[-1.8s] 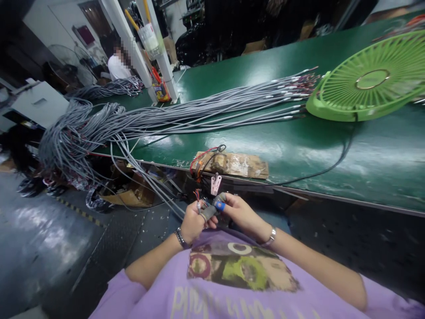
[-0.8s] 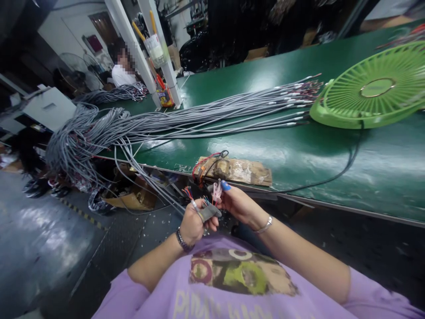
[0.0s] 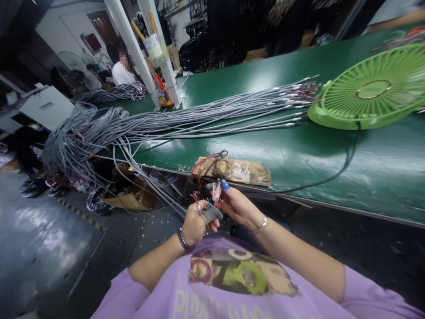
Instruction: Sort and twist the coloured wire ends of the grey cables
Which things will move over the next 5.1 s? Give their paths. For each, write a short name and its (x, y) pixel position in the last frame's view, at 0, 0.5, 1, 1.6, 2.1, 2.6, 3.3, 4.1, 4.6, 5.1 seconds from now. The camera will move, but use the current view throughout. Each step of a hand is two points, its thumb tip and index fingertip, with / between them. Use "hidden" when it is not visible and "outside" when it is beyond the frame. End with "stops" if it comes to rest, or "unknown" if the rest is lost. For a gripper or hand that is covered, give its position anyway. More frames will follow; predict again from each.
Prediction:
grey cables with coloured wire ends: (199, 209) (199, 213) (199, 210) (198, 215) (201, 214) (193, 214) (191, 214) (192, 215) (195, 217) (195, 218)
left hand: (220, 207)/(216, 214) (221, 212)/(213, 219) (221, 206)/(214, 214) (220, 213)/(213, 218) (221, 216)/(214, 222) (211, 206)/(208, 216) (207, 205)/(204, 213) (210, 209)/(204, 218) (215, 215)/(209, 223) (214, 213)/(207, 220)
right hand: (219, 181)/(213, 191) (219, 185)/(215, 194) (220, 184)/(209, 190) (224, 187)/(213, 197) (215, 211)/(218, 213) (215, 210)/(217, 212) (214, 215)/(218, 218) (214, 212)/(216, 213) stops

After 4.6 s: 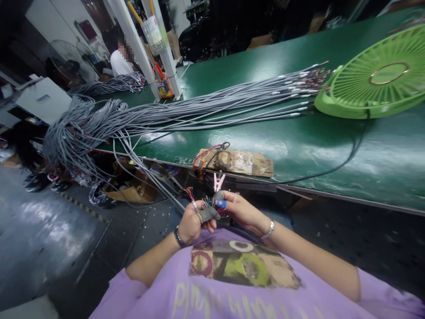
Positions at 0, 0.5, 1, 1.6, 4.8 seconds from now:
grey cables with coloured wire ends: (197, 208) (197, 209) (187, 202) (186, 203) (223, 224)
left hand: (216, 206)/(210, 214) (215, 204)/(208, 211) (207, 203)/(200, 206) (209, 208)/(200, 206) (249, 218)/(242, 225)
right hand: (216, 203)/(217, 205) (216, 203)/(217, 206) (204, 198)/(203, 199) (197, 199)/(200, 199) (263, 199)/(253, 209)

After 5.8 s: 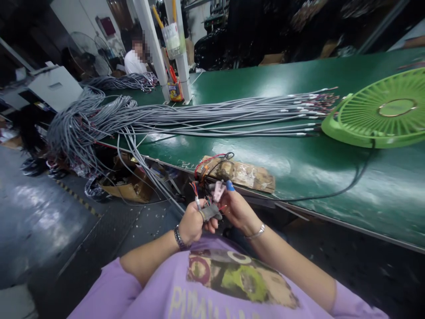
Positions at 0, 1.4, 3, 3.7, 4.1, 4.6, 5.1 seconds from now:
grey cables with coloured wire ends: (199, 206) (197, 207) (198, 207) (193, 211) (199, 211) (195, 214) (185, 211)
left hand: (221, 204)/(214, 215) (218, 203)/(212, 212) (217, 202)/(209, 208) (209, 205)/(205, 206) (208, 203)/(209, 204) (210, 207)/(204, 208) (206, 208)/(197, 212)
right hand: (225, 181)/(213, 191) (220, 180)/(213, 190) (221, 181)/(209, 189) (223, 184)/(213, 191) (222, 182)/(213, 187) (225, 183)/(217, 192) (221, 202)/(221, 207)

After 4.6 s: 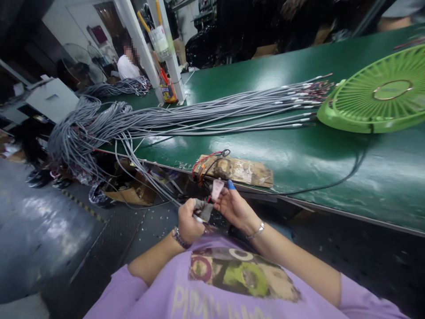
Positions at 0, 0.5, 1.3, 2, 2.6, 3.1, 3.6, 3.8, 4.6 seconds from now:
grey cables with coloured wire ends: (196, 214) (186, 211) (213, 218) (193, 239) (199, 234) (196, 228) (197, 232) (196, 224) (196, 219)
left hand: (211, 206)/(205, 207) (207, 207)/(199, 212) (232, 208)/(236, 215) (212, 231)/(206, 232) (221, 238)/(211, 237) (213, 223)/(208, 230) (213, 230)/(212, 234) (210, 217)/(205, 222) (209, 213)/(205, 218)
right hand: (224, 181)/(217, 191) (222, 200)/(223, 205) (252, 218)/(254, 219) (201, 232)/(206, 235) (207, 225)/(214, 224) (209, 222)/(208, 217) (209, 219)/(209, 221) (216, 207)/(212, 209) (210, 214)/(217, 217)

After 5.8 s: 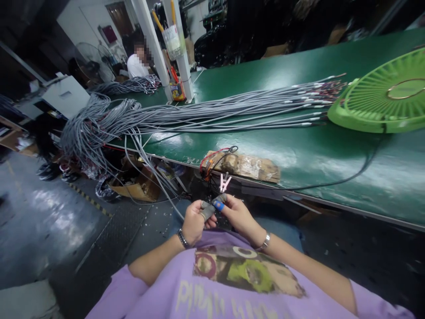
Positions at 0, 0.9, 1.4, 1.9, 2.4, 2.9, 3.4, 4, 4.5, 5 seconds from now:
grey cables with coloured wire ends: (200, 212) (203, 215) (204, 218) (202, 213) (206, 203) stops
left hand: (218, 206)/(210, 212) (223, 217)/(213, 218) (223, 225)/(212, 224) (221, 212)/(209, 216) (223, 201)/(213, 203) (224, 205)/(214, 208) (225, 201)/(214, 206) (223, 202)/(215, 205) (224, 204)/(213, 210) (225, 199)/(214, 205)
right hand: (212, 202)/(217, 207) (215, 205)/(220, 207) (216, 211)/(223, 213) (229, 184)/(222, 195) (223, 172)/(218, 181) (227, 172)/(217, 182) (225, 174)/(220, 184) (224, 177)/(220, 180) (228, 174)/(219, 181) (229, 175)/(220, 184)

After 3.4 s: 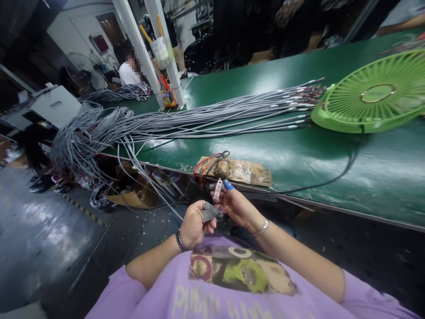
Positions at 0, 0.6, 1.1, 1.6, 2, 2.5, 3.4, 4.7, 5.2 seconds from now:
grey cables with coloured wire ends: (202, 214) (203, 213) (202, 217) (202, 214) (202, 213) (200, 217) (201, 225) (200, 218) (199, 208)
left hand: (220, 207)/(211, 213) (219, 208)/(212, 212) (219, 210)/(209, 217) (220, 206)/(211, 212) (219, 205)/(210, 212) (217, 209)/(207, 216) (220, 218)/(209, 223) (216, 210)/(208, 217) (213, 199)/(206, 206)
right hand: (219, 180)/(215, 190) (218, 182)/(215, 185) (222, 179)/(213, 187) (223, 180)/(215, 190) (218, 180)/(214, 188) (228, 184)/(212, 194) (223, 195)/(227, 199) (216, 200)/(219, 206) (223, 182)/(219, 196)

